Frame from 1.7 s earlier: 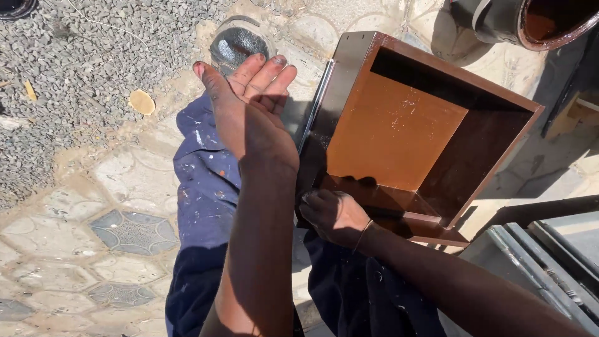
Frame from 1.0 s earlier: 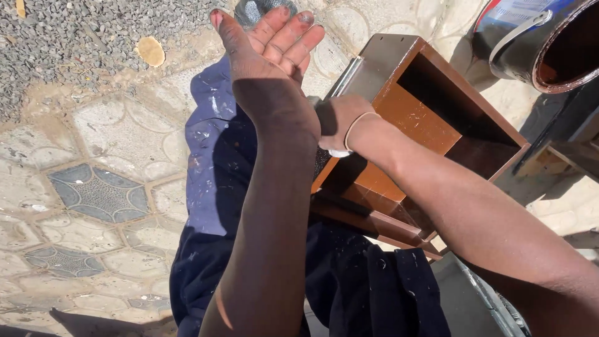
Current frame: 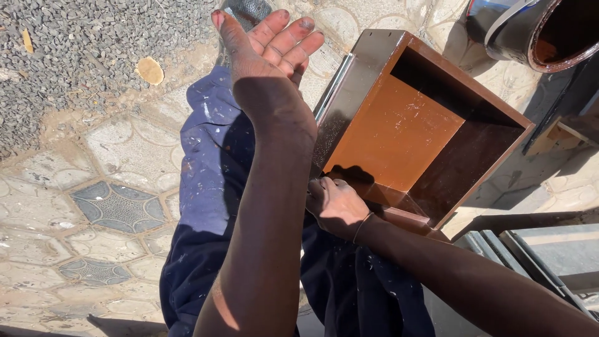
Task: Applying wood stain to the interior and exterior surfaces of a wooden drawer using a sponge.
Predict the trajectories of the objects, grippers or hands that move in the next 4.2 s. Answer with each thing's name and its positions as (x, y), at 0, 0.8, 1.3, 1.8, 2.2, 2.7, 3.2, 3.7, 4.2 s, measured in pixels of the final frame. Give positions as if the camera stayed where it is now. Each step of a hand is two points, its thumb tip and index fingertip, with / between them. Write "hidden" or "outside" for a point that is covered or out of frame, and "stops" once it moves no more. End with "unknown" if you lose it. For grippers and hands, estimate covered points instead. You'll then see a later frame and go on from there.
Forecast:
stain sponge with white cloth: (316, 192) (318, 182) (319, 176) (328, 183) (333, 188) (443, 35) (504, 42) (584, 50) (523, 20)
left hand: (219, 27)/(288, 14) (202, 28)/(275, 16) (219, 21)/(290, 13) (258, 21)/(309, 28) (279, 6)/(326, 22) outside outside (515, 95)/(504, 110) (516, 62)/(500, 82)
right hand: (307, 195)/(319, 201) (405, 31)/(398, 28) (335, 177)/(325, 180) unknown

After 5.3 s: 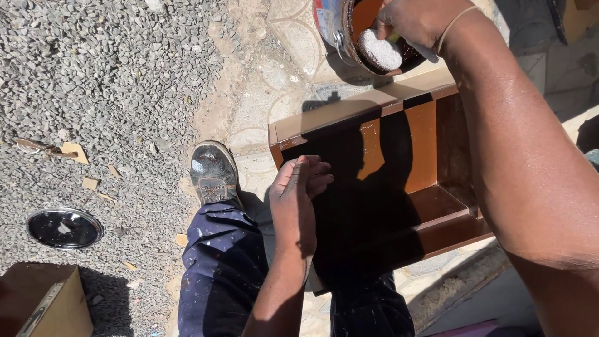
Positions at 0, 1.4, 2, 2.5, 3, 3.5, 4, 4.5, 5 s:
stain sponge with white cloth: (382, 51) (363, 12) (384, 23) (391, 35) (382, 49) (357, 195) (320, 222) (334, 239) (323, 240)
left hand: (303, 157)/(320, 160) (325, 158)/(339, 157) (319, 152)/(336, 152) (304, 160)/(321, 160) (287, 173)/(302, 172) (262, 182)/(274, 180) (292, 232)/(294, 230) (320, 279)/(316, 277) (282, 252)/(280, 265)
right hand: (381, 32)/(390, 39) (369, 11)/outside (393, 8)/(389, 5) (388, 18)/(382, 14) (424, 46)/(404, 41) (359, 189)/(344, 178) (323, 216)/(319, 213) (336, 235)/(336, 242) (327, 235)/(323, 239)

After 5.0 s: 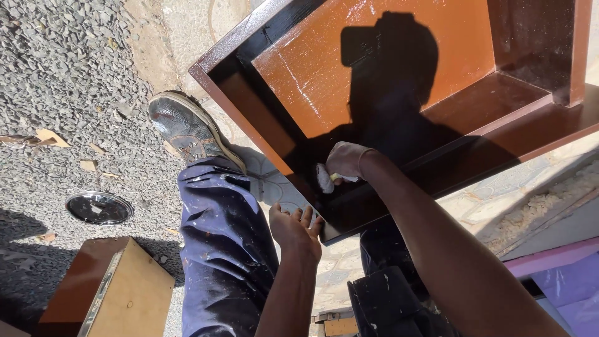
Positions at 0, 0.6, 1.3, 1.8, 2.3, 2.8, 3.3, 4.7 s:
stain sponge with white cloth: (327, 178) (320, 164) (315, 161) (323, 176) (318, 166) (317, 167) (276, 149) (152, 81)
left hand: (276, 201)/(286, 213) (273, 205)/(297, 218) (280, 204)/(302, 214) (280, 203)/(303, 212) (280, 202)/(303, 212) (280, 201)/(305, 210) (276, 204)/(301, 211) (109, 210)/(147, 184)
right hand: (330, 171)/(327, 176) (322, 159)/(320, 167) (321, 161)/(312, 162) (319, 163)/(317, 163) (319, 156)/(316, 162) (319, 150)/(308, 156) (293, 139)/(278, 141) (166, 109)/(178, 117)

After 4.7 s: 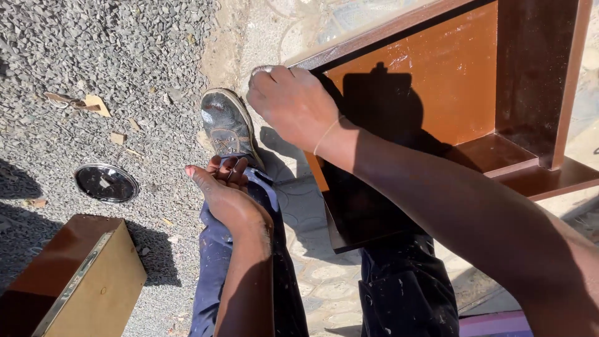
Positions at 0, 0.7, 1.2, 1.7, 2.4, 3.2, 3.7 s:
stain sponge with white cloth: (262, 72) (321, 222) (277, 143) hidden hidden outside outside
left hand: (192, 168)/(219, 156) (180, 169)/(209, 156) (163, 199)/(194, 178) (155, 228)/(183, 199) (198, 183)/(217, 160) (318, 59)/(340, 48) (316, 27)/(340, 29)
right hand: (264, 96)/(270, 105) (323, 236)/(330, 235) (286, 157)/(290, 163) (309, 200)/(314, 199) unknown

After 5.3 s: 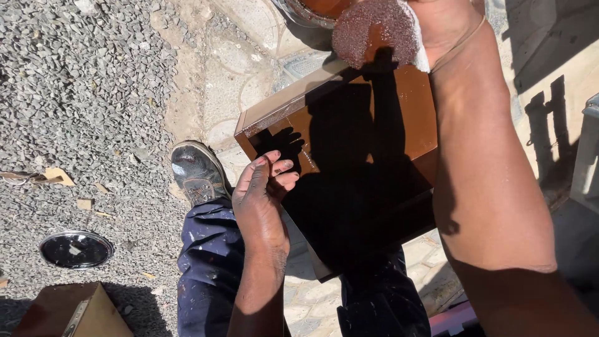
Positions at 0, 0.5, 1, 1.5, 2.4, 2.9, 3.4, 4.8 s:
brown wooden drawer: (356, 159) (375, 141) (365, 144) (368, 140) (369, 122) (333, 152) (334, 154) (327, 162)
stain sponge with white cloth: hidden (403, 197) (445, 208) (439, 209) (398, 233) (381, 250) (330, 219) (329, 203)
left hand: (262, 161)/(277, 154) (318, 183)/(322, 176) (359, 210)/(368, 221) (401, 236)/(425, 245) (393, 222)/(385, 214) (344, 254)/(322, 245) (358, 268)/(370, 273) (297, 267)/(310, 283)

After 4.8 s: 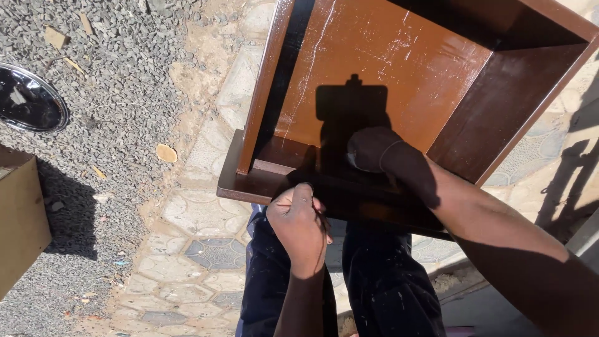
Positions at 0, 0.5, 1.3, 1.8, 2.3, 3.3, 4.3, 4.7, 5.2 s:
brown wooden drawer: (388, 94) (389, 98) (389, 102) (385, 97) (367, 107) (343, 136) (393, 113) (393, 110) (403, 107)
stain sponge with white cloth: (355, 157) (278, 143) (343, 170) (308, 158) (297, 158) (359, 185) (338, 177) (314, 168) (414, 158)
left hand: (316, 195)/(328, 218) (300, 189)/(324, 221) (300, 195)/(325, 218) (296, 193)/(322, 220) (290, 199)/(319, 222) (278, 209)/(298, 233) (275, 197)/(302, 216) (279, 197)/(306, 217) (322, 168)/(350, 183)
right hand: (350, 158)/(354, 163) (277, 131)/(275, 135) (343, 167)/(344, 173) (312, 150)/(302, 149) (293, 151)/(295, 155) (371, 195)/(369, 193) (348, 196)/(344, 187) (311, 162)/(314, 158) (422, 151)/(421, 144)

